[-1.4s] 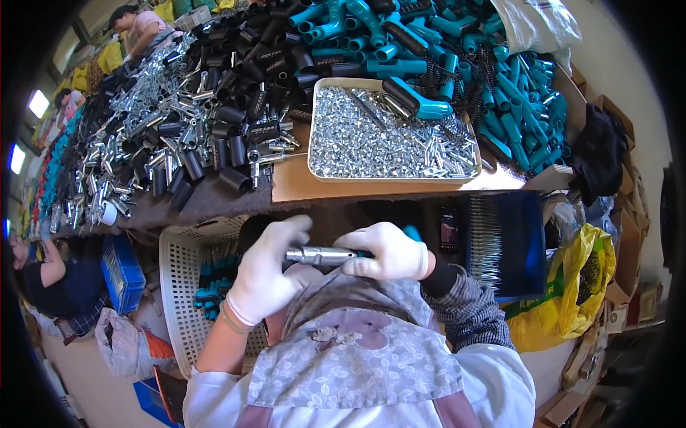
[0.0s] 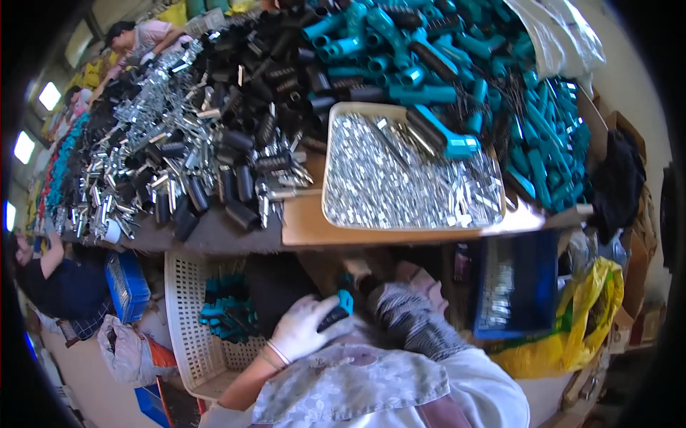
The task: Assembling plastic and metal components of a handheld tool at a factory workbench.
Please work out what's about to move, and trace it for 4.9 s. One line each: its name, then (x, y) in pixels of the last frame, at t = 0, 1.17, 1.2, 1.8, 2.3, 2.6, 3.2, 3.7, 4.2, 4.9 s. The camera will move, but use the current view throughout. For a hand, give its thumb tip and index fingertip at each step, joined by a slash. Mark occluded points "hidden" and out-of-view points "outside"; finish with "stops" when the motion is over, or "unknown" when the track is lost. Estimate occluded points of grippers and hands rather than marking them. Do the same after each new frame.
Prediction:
teal and black pistol-grip tool with metal barrel: (342, 304) (348, 284) (345, 285) (274, 290) (196, 291) (222, 299) (246, 295) hidden hidden hidden
left hand: (352, 328)/(342, 300) (357, 291)/(346, 284) (357, 289)/(347, 283) (358, 290)/(353, 287) (194, 325)/(191, 313) (234, 311)/(222, 297) (261, 317)/(252, 301) (236, 261)/(238, 247) (305, 191)/(306, 186) (257, 173)/(259, 174)
right hand: (354, 255)/(352, 253) (339, 262)/(338, 257) (341, 259)/(341, 255) (347, 266)/(347, 263) (391, 265)/(379, 265) (382, 273)/(372, 274) (369, 282)/(360, 283) (312, 188)/(308, 184) (304, 147)/(302, 146) (359, 180)/(362, 143)

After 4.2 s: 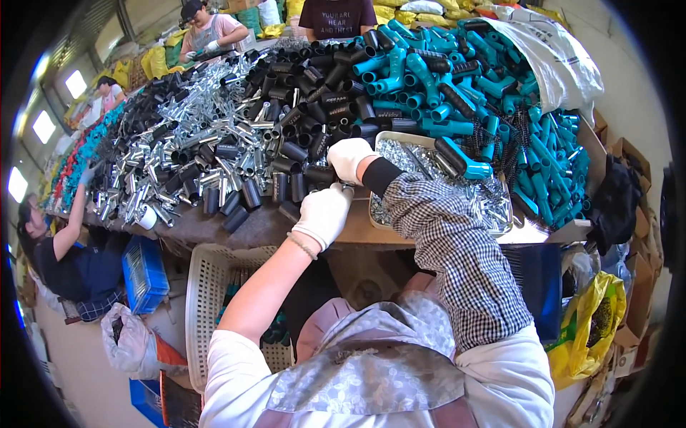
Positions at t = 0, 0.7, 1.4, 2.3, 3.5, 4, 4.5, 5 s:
silver metal tube barrel: hidden (396, 183) (358, 282) (411, 327) (407, 323) (423, 321) (417, 317) (416, 314)
flat metal lever bracket: hidden (323, 188) (341, 276) hidden (399, 321) (418, 319) hidden hidden
left hand: (342, 202)/(342, 198) (312, 178)/(312, 180) (351, 277)/(355, 261) (401, 334)/(410, 322) (405, 331)/(406, 319) (415, 330)/(415, 318) (410, 325)/(413, 313) (409, 321)/(412, 308)
right hand: (340, 166)/(338, 165) (397, 188)/(396, 162) (379, 288)/(361, 284) (425, 324)/(414, 330) (597, 336)/(598, 322) (578, 345)/(581, 333) (573, 327)/(576, 337) (571, 331)/(567, 335)

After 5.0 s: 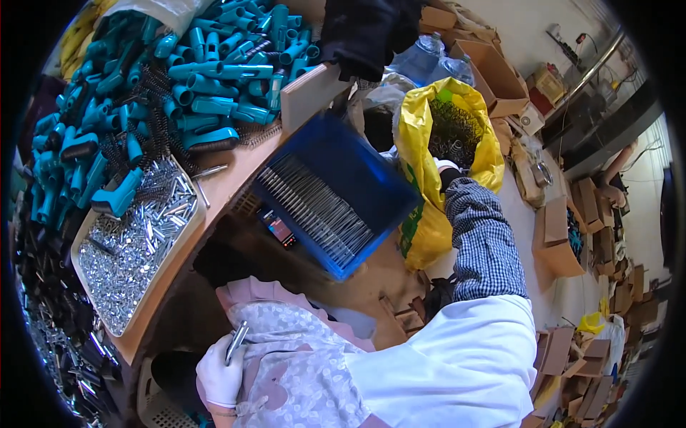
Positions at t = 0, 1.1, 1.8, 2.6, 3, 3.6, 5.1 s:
silver metal tube barrel: (237, 340) (210, 358) (208, 363) (194, 379) (183, 373) (153, 355) (91, 403)
tangled bunch of black springs: (450, 150) (451, 140) (473, 91) (26, 246) (56, 300) stops
left hand: (238, 352)/(229, 341) (213, 370)/(202, 359) (213, 375)/(202, 365) (203, 387)/(189, 378) (190, 383)/(177, 372) (158, 367)/(149, 356) (99, 421)/(91, 396)
right hand: (422, 159)/(423, 164) (455, 155)/(460, 129) (474, 103)/(478, 77) unknown

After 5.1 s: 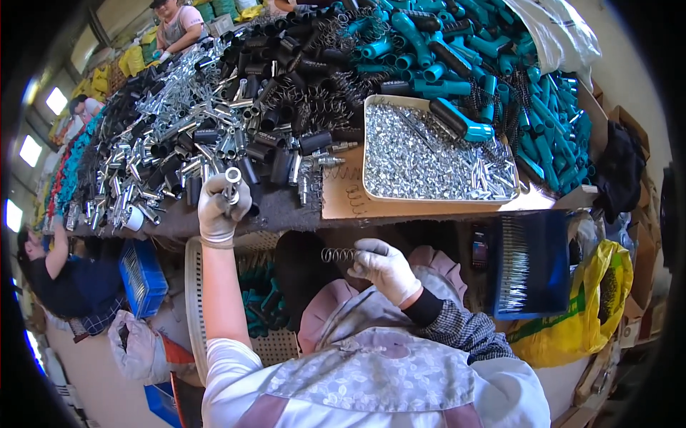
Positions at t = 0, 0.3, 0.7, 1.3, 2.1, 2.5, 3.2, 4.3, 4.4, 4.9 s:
silver metal tube barrel: (232, 184) (237, 177) (215, 130) (317, 278) (393, 294) (397, 294) (397, 290) (390, 267) (371, 263) (355, 268)
flat metal lever bracket: hidden hidden hidden (307, 282) (383, 299) (385, 296) (387, 292) (378, 280) (361, 277) (344, 279)
single black coil spring: (339, 255) (335, 259) (320, 266) (354, 270) (408, 289) (410, 290) (409, 284) (404, 251) (381, 246) (365, 251)
thin metal plunger rod: hidden hidden hidden hidden hidden hidden (510, 275) (423, 274) (394, 281) (381, 292)
left hand: (216, 201)/(240, 183) (224, 184)/(242, 166) (196, 131)/(217, 108) (308, 293)/(306, 275) (387, 309)/(386, 287) (389, 306)/(390, 285) (391, 301)/(389, 285) (385, 294)/(380, 274) (369, 288)/(363, 270) (347, 287)/(345, 275)
right hand: (362, 255)/(356, 245) (359, 259)/(352, 248) (343, 261)/(336, 253) (380, 268)/(372, 255) (418, 293)/(412, 278) (423, 291)/(411, 285) (510, 277)/(508, 275) (433, 275)/(431, 269) (407, 285)/(399, 274) (390, 302)/(382, 286)

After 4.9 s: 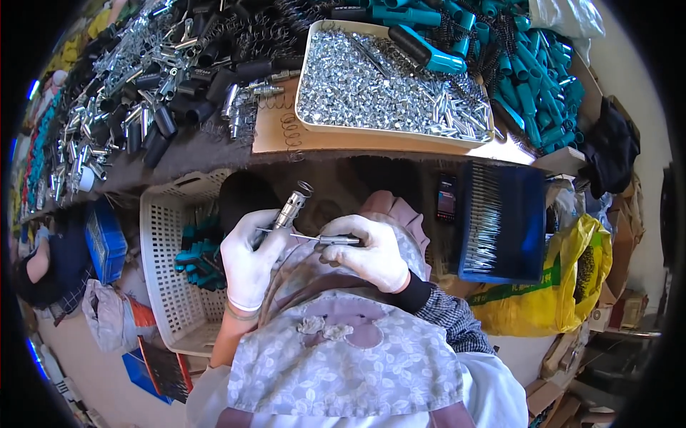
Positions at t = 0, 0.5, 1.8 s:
silver metal tube barrel: (289, 210) (298, 230) (319, 247)
flat metal lever bracket: (278, 223) (280, 244) (300, 258)
single black coil spring: (302, 190) (318, 212) (344, 236)
thin metal plunger rod: (319, 239) (341, 227) (360, 229)
left hand: (279, 232)/(278, 218) (289, 249)/(281, 229) (309, 267)/(306, 247)
right hand: (330, 251)/(322, 233) (357, 229)/(353, 224) (364, 237)/(360, 232)

